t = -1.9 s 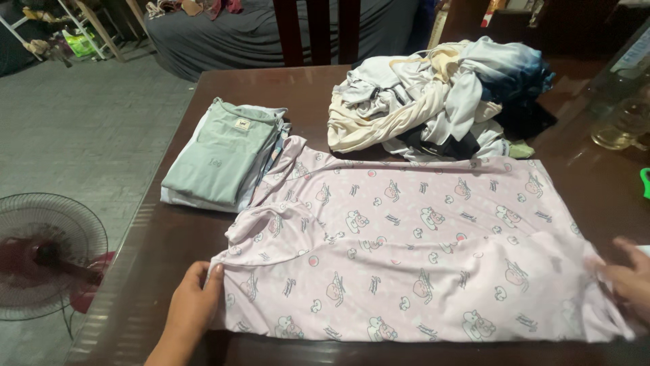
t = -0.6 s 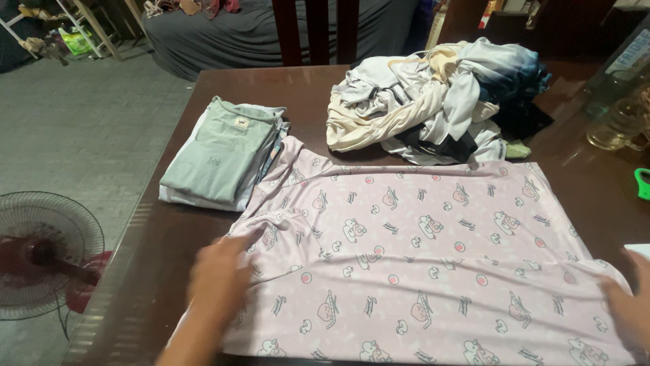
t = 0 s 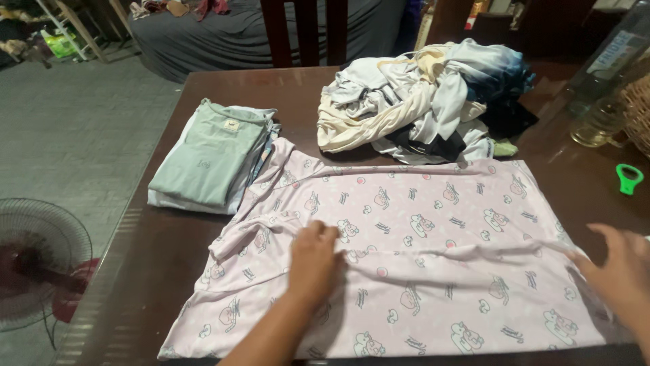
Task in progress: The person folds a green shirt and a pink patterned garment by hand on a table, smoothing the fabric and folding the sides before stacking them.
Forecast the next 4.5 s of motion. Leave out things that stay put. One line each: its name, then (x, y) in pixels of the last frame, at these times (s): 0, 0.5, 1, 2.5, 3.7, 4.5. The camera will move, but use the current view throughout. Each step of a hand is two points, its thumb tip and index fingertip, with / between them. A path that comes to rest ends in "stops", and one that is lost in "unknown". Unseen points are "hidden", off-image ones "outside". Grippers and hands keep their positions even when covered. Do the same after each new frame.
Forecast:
pink patterned shirt: (391, 256) (379, 252) (383, 253) (379, 249) (385, 254) (392, 258)
left hand: (344, 257)/(342, 243) (431, 345)/(432, 294) (434, 355)/(438, 303) (409, 292)/(404, 255) (406, 299)/(402, 257) (290, 315)/(274, 278)
right hand: (574, 258)/(599, 240) (616, 300)/(626, 314) (624, 290)/(634, 280) (459, 269)/(456, 242) (454, 270)/(446, 241) (564, 276)/(587, 284)

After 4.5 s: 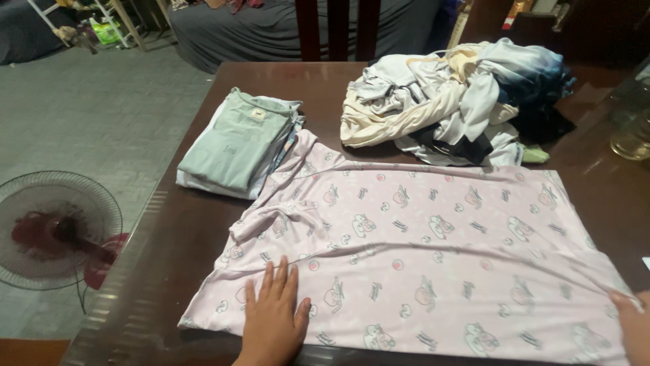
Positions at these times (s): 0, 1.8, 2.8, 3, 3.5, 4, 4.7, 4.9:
pink patterned shirt: (411, 256) (424, 272) (408, 264) (412, 260) (414, 263) stops
left hand: (306, 302)/(293, 265) (245, 330)/(259, 306) (239, 254)/(224, 252) (228, 294)/(215, 296) (248, 229)/(242, 220) (261, 212)/(257, 197) (290, 217)/(293, 200) (284, 230)/(283, 217)
right hand: (596, 290)/(621, 301) (575, 290)/(567, 260) (304, 237)/(309, 218) (311, 220)/(319, 215) (317, 227)/(319, 219) (331, 213)/(335, 197) (331, 235)/(333, 221) (323, 237)/(319, 222)

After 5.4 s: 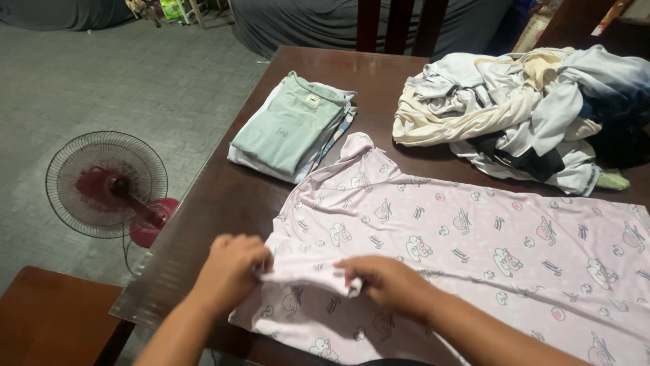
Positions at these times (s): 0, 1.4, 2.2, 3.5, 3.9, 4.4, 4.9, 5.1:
pink patterned shirt: (457, 280) (472, 286) (463, 283) (455, 277) (458, 277) (460, 276) (457, 278) (460, 283)
left hand: (261, 274)/(267, 269) (391, 261)/(386, 259) (464, 340)/(471, 294) (401, 216)/(403, 198) (348, 155)/(337, 150) (340, 136)/(334, 128) (330, 130)/(334, 120) (309, 156)/(313, 132)
right hand: (366, 288)/(352, 283) (402, 327)/(392, 291) (577, 295)/(582, 292) (594, 219)/(603, 199) (549, 206)/(552, 197) (560, 206)/(568, 198) (604, 245)/(610, 231) (623, 284)/(630, 270)

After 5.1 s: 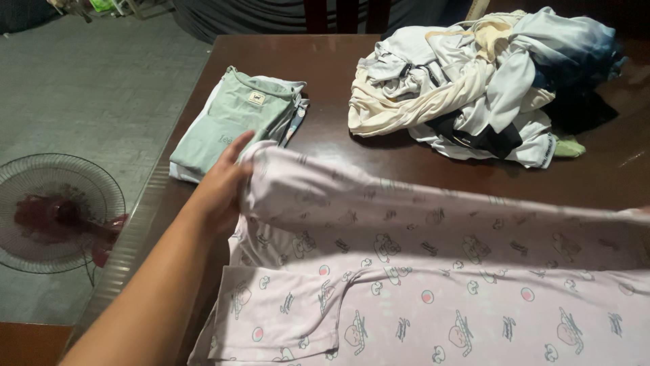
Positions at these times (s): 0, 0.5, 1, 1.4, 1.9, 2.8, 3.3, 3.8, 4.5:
pink patterned shirt: (432, 277) (437, 310) (435, 315) (434, 302) (428, 288) (428, 291) (428, 287) (426, 287) (429, 282)
left hand: (252, 169)/(255, 140) (230, 300)/(239, 304) (250, 264)/(247, 254) (244, 232)/(240, 221) (341, 306)/(340, 281) (328, 308)/(334, 300) (336, 327)/(334, 316) (347, 319)/(338, 308) (383, 263)/(392, 232)
right hand: (589, 248)/(595, 233) (612, 301)/(620, 287) (632, 275)/(636, 262) (617, 245)/(615, 239) (455, 275)/(457, 255) (406, 308)/(409, 296) (588, 285)/(597, 271) (612, 266)/(632, 253) (620, 235)/(623, 228)

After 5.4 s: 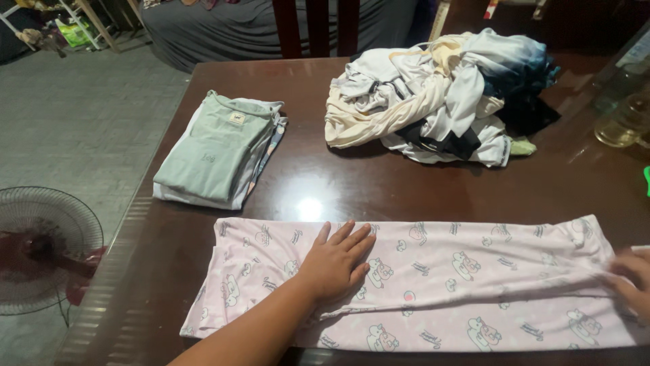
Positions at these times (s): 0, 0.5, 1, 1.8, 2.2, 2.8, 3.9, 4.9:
left hand: (366, 266)/(372, 234) (348, 237)/(349, 223) (389, 243)/(389, 229) (405, 270)/(398, 232) (420, 307)/(432, 277) (412, 313)/(436, 280) (354, 260)/(353, 235) (305, 249)/(303, 238)
right hand: (591, 264)/(594, 253) (576, 216)/(574, 200) (472, 222)/(463, 208) (510, 257)/(508, 232) (466, 298)/(461, 283) (424, 330)/(419, 312) (403, 275)/(400, 243) (556, 247)/(612, 231)

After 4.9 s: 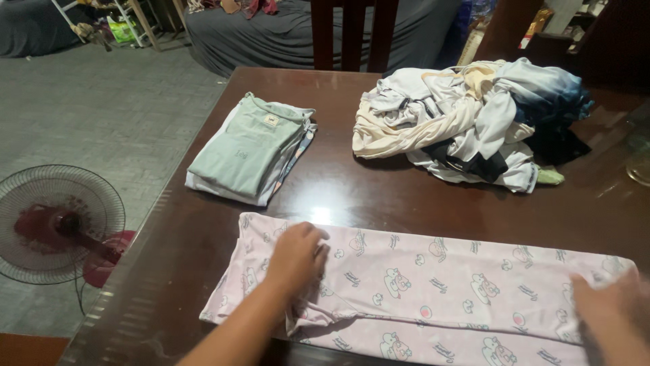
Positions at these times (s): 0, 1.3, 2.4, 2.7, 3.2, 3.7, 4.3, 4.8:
pink patterned shirt: (427, 295) (451, 290) (452, 292) (451, 290) (450, 287) (452, 289) (455, 293) (444, 288)
left hand: (324, 250)/(323, 240) (337, 298)/(335, 267) (266, 274)/(268, 275) (272, 219)/(258, 227) (277, 219)/(247, 202) (276, 218)/(273, 209) (309, 226)/(300, 200) (387, 253)/(389, 222)
right hand: (574, 278)/(633, 267) (404, 251)/(407, 219) (363, 307)/(336, 298) (390, 233)/(387, 222) (373, 243)/(372, 222) (353, 269)/(348, 241) (395, 256)/(398, 227) (429, 261)/(431, 231)

